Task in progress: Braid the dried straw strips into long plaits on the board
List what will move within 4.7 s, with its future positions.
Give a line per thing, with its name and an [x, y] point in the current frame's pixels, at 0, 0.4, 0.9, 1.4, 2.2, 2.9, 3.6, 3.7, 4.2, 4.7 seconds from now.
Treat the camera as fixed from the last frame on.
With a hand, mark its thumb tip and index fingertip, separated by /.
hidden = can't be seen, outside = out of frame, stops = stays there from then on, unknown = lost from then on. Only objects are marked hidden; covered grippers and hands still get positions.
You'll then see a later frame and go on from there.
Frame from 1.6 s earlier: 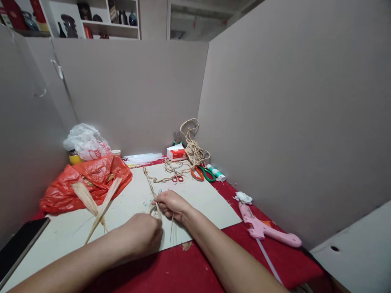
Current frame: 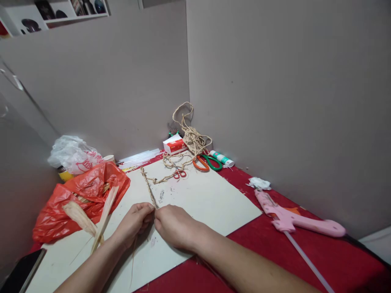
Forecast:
braided straw plait: [153, 199] [154, 199] [154, 200] [153, 200] [153, 199] [152, 202] [148, 202] [147, 202] [144, 201] [145, 207]
long pale dried straw strip: [106, 213] [106, 213] [106, 213] [106, 213] [106, 213] [106, 213] [106, 213] [106, 213] [104, 206] [157, 231]
left hand: [156, 208]/[148, 217] [157, 207]/[152, 213] [159, 208]/[157, 216] [154, 216]/[155, 222] [156, 209]/[158, 219] [155, 207]/[154, 214] unknown
right hand: [159, 221]/[158, 226] [161, 195]/[166, 207] [157, 209]/[162, 218] [157, 211]/[160, 217] [156, 211]/[158, 219] [166, 213]/[166, 223] [122, 203]/[123, 205] [113, 202]/[114, 199] [103, 179]/[110, 172] [148, 216]/[152, 208]

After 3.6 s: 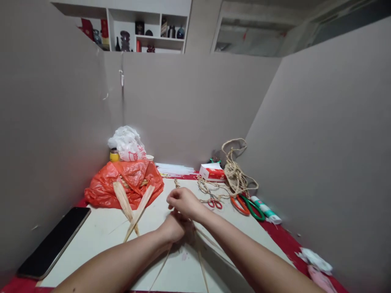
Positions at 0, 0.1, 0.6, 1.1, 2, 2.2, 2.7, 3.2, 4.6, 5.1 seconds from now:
long pale dried straw strip: [141, 209] [141, 209] [153, 196] [209, 244] [200, 265] [201, 268] [205, 280] [200, 282] hidden [215, 245]
right hand: [168, 200]/[168, 203] [155, 195]/[156, 193] [159, 173]/[163, 169] [201, 227]/[200, 221] [192, 247]/[198, 241] [188, 238]/[192, 237] [193, 231]/[198, 236] [194, 238]/[197, 248] unknown

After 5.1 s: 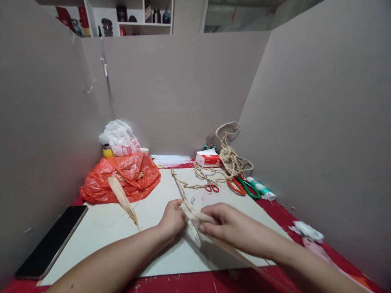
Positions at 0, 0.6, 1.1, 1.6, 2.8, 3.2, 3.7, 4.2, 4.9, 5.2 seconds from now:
long pale dried straw strip: [211, 226] [136, 195] stops
right hand: [202, 227]/[208, 236] [174, 169]/[174, 175] [197, 205]/[200, 209] [198, 210]/[198, 205] [197, 211]/[196, 213] [198, 214]/[199, 223] [190, 210]/[189, 218] [191, 202]/[193, 214] [189, 206]/[192, 216] [192, 210]/[194, 219]

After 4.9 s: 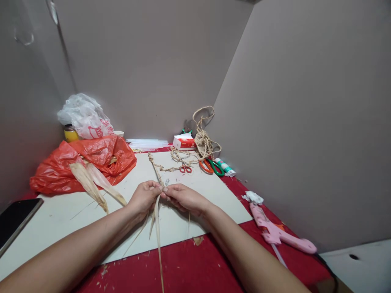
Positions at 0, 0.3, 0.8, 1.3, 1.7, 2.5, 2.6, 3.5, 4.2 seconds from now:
left hand: [165, 188]/[161, 189] [166, 184]/[165, 193] [164, 194]/[167, 193] [168, 202]/[170, 194] [165, 190]/[165, 187] [169, 187]/[166, 194] [168, 186]/[165, 193] [167, 193]/[162, 197] [170, 190]/[165, 195]
right hand: [162, 188]/[164, 198] [164, 192]/[166, 200] [164, 191]/[166, 201] [166, 195]/[170, 200] [165, 191]/[172, 198] [167, 189]/[171, 198] [167, 190]/[173, 198] [171, 197]/[173, 205] [166, 208]/[167, 218]

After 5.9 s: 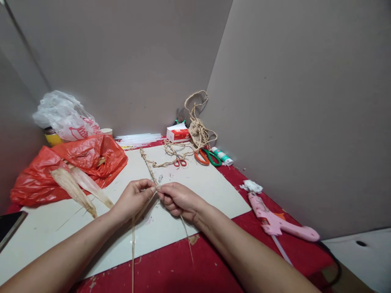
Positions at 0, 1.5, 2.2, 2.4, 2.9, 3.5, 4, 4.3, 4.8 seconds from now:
left hand: [159, 189]/[159, 193] [154, 196]/[157, 201] [159, 192]/[156, 201] [160, 192]/[155, 201] [162, 192]/[156, 201] [160, 191]/[155, 199] [162, 198]/[155, 202] [161, 200]/[154, 204] [77, 168]/[76, 172]
right hand: [158, 192]/[163, 197] [157, 196]/[158, 203] [161, 197]/[163, 206] [164, 196]/[165, 205] [158, 213]/[159, 221] [154, 186]/[160, 197] [157, 193]/[165, 201] [156, 193]/[164, 199] [158, 190]/[167, 194]

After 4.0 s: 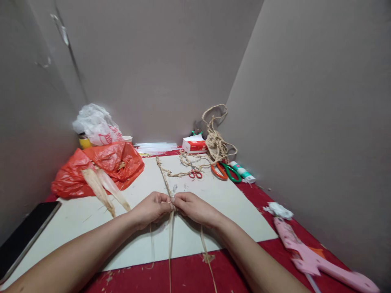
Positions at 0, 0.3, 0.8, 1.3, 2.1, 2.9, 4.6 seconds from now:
long pale dried straw strip: [113, 189] [113, 189] [113, 189] [111, 196] [151, 217] [162, 234] [70, 165]
left hand: [176, 206]/[169, 209] [176, 207]/[168, 211] [104, 169]/[102, 172] [100, 177]/[94, 173] [163, 189]/[156, 186] [176, 194]/[168, 189] [96, 142]/[90, 144]
right hand: [171, 200]/[179, 209] [171, 200]/[178, 207] [173, 197]/[181, 203] [172, 197]/[181, 203] [173, 194]/[181, 201] [170, 199]/[179, 204] [171, 204]/[176, 209]

